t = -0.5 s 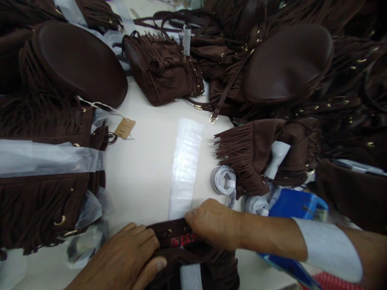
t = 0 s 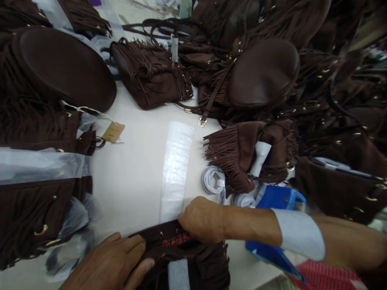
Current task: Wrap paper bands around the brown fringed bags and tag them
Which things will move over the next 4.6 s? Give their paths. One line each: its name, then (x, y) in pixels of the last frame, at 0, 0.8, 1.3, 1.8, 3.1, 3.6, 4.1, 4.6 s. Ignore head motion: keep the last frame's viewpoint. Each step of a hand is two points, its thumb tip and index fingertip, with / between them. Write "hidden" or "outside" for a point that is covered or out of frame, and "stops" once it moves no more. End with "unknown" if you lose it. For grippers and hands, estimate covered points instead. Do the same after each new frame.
brown fringed bag: (178, 264) (189, 256) (193, 256) (187, 260) outside outside outside outside
left hand: (149, 264)/(145, 258) (170, 252)/(177, 236) (164, 258)/(169, 243) unknown
right hand: (191, 233)/(190, 229) (208, 220)/(205, 220) (225, 243)/(215, 242) (221, 233)/(214, 233) (206, 263)/(199, 229) (190, 246)/(185, 243) (187, 250)/(188, 242) outside/(212, 270)

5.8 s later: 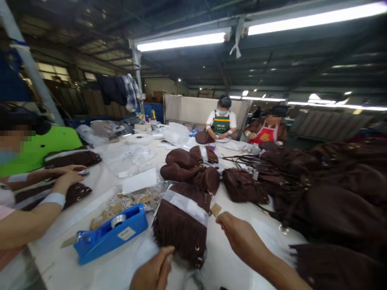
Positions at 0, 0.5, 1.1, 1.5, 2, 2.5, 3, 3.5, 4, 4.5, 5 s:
brown hang tag with string and small clear packet: hidden hidden (152, 191) (167, 173) (175, 176) (179, 172) (180, 195) (175, 187) (189, 203) (208, 266) outside
right hand: (227, 228)/(218, 227) (205, 239)/(198, 243) (158, 195)/(161, 180) (171, 171)/(170, 173) (179, 173)/(178, 175) (182, 172)/(180, 174) (185, 193)/(183, 180) (170, 184)/(174, 189) (191, 201)/(193, 206) (211, 264)/(206, 213) outside

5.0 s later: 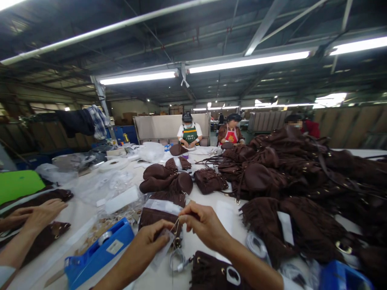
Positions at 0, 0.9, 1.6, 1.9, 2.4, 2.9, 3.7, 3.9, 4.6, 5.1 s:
brown fringed bag: (218, 275) (218, 275) (218, 275) outside (221, 283) (212, 266) (203, 255) (202, 254) (196, 246) (193, 240)
brown hang tag with string and small clear packet: (177, 235) (182, 271) (208, 228) (209, 235) hidden hidden (194, 227) stops
left hand: (172, 238)/(178, 229) (183, 238)/(187, 246) (186, 242)/(189, 241) (189, 258)/(193, 257) (186, 260)/(188, 260) (184, 260)/(189, 260) (184, 258)/(188, 259) (185, 259)/(188, 259) (184, 257)/(188, 255) (184, 256)/(188, 253)
right hand: (182, 220)/(180, 221) (192, 236)/(188, 240) (211, 201)/(212, 204) (202, 233)/(202, 235) (195, 244)/(191, 247) (194, 243)/(191, 246) (189, 246)/(191, 246) (188, 247)/(191, 247) (189, 247)/(193, 248) (192, 246)/(190, 250)

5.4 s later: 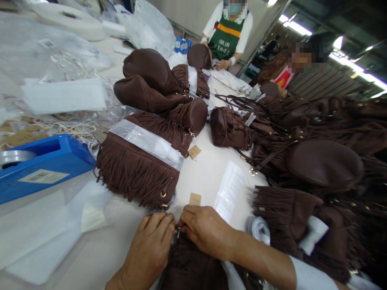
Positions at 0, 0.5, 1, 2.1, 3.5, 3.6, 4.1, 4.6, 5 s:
brown fringed bag: (201, 270) (207, 279) (214, 269) stops
brown hang tag with string and small clear packet: (195, 200) (195, 202) (197, 201) (181, 208) (179, 215) (180, 215) (182, 216) (185, 225) (183, 230)
left hand: (170, 230)/(176, 226) (171, 243)/(176, 239) (177, 240)/(178, 248) (182, 225)/(180, 228) (178, 238)/(185, 239) (176, 239)/(183, 235) (176, 244)/(175, 214) (189, 241)/(177, 210) (181, 229)/(178, 201)
right hand: (185, 229)/(183, 228) (184, 230)/(182, 228) (183, 231)/(182, 230) (186, 223)/(183, 225) (188, 216)/(179, 216) (187, 212)/(178, 209) (188, 215)/(180, 211) (198, 224)/(188, 221) (186, 242)/(183, 231)

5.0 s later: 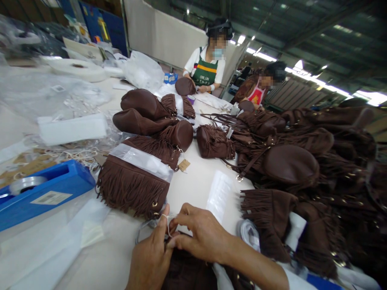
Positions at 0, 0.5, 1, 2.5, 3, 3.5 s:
brown hang tag with string and small clear packet: (171, 232) (170, 230) (155, 248) (163, 246) (165, 249) (164, 244)
left hand: (170, 232)/(167, 208) (168, 230)/(171, 219) (164, 246)/(165, 245) (170, 242)/(169, 235) unknown
right hand: (173, 240)/(171, 232) (181, 217)/(179, 220) (181, 221)/(181, 221) (172, 215)/(170, 210) (175, 224)/(174, 221) (178, 222)/(174, 219)

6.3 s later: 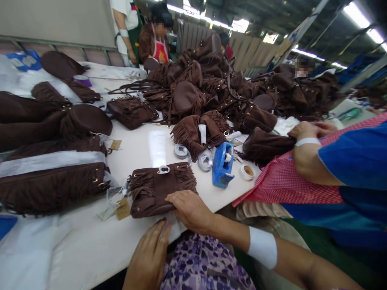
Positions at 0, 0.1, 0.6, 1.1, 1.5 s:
left hand: (166, 246)/(171, 228) (168, 240)/(172, 221) (179, 233)/(182, 221) (151, 234)/(151, 211) (145, 207)/(135, 200)
right hand: (174, 211)/(166, 201) (172, 208)/(164, 200) (170, 216)/(161, 208) (182, 222)/(166, 204) (187, 196)/(170, 192)

